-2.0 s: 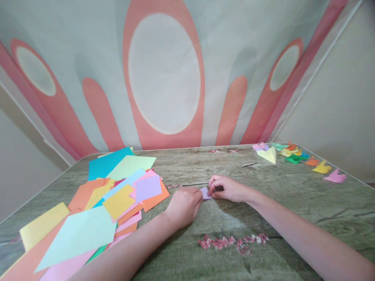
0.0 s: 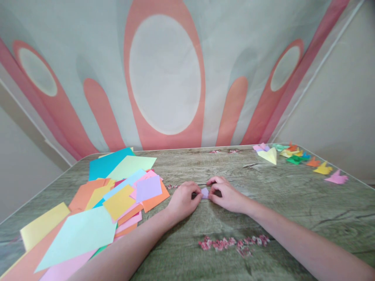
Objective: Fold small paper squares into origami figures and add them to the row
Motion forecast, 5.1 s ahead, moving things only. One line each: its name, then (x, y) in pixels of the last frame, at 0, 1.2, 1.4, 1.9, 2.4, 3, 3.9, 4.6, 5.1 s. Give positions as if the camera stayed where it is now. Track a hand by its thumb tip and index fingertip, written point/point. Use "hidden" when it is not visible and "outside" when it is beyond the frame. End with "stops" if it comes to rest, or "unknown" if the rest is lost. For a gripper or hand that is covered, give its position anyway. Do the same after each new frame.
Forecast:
left hand: (200, 195)/(203, 198) (201, 196)/(204, 196) (200, 193)/(203, 194) (199, 192)/(201, 193) (199, 192)/(201, 193) (198, 191)/(201, 192) (195, 200)/(195, 198) (197, 199)/(202, 191) (201, 194)/(204, 189)
right hand: (210, 196)/(212, 199) (211, 196)/(208, 194) (210, 195)/(207, 195) (208, 199)/(200, 197) (212, 198)/(206, 199) (213, 197)/(202, 196) (211, 198)/(203, 197) (208, 207)/(201, 205) (215, 190)/(209, 187)

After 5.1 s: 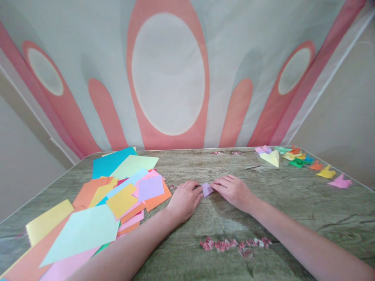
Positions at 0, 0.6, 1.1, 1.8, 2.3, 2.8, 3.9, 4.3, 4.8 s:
left hand: (203, 195)/(206, 190) (204, 195)/(206, 196) (203, 193)/(205, 195) (206, 194)/(205, 194) (206, 193)/(204, 193) (205, 193)/(204, 193) (206, 204)/(210, 195) (206, 204)/(209, 196) (204, 204)/(208, 197)

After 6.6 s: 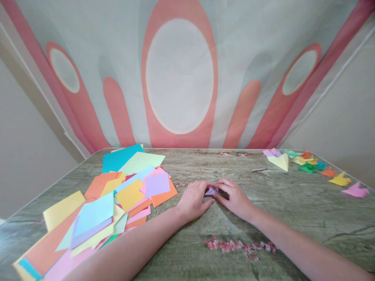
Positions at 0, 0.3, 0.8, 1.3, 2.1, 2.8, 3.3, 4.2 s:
small lilac folded paper: (212, 191) (212, 193) (213, 192) (213, 190) (217, 185) (216, 186) stops
left hand: (213, 201)/(213, 188) (211, 198)/(215, 190) (211, 195)/(213, 190) (212, 194)/(212, 190) (213, 191)/(209, 196) (212, 188)/(209, 194) (213, 190)/(217, 190) (210, 189)/(210, 192)
right hand: (215, 195)/(211, 187) (215, 197)/(212, 187) (215, 196)/(214, 189) (216, 192)/(217, 195) (219, 190)/(222, 196) (217, 192)/(218, 190) (221, 184)/(221, 187) (218, 192)/(216, 190)

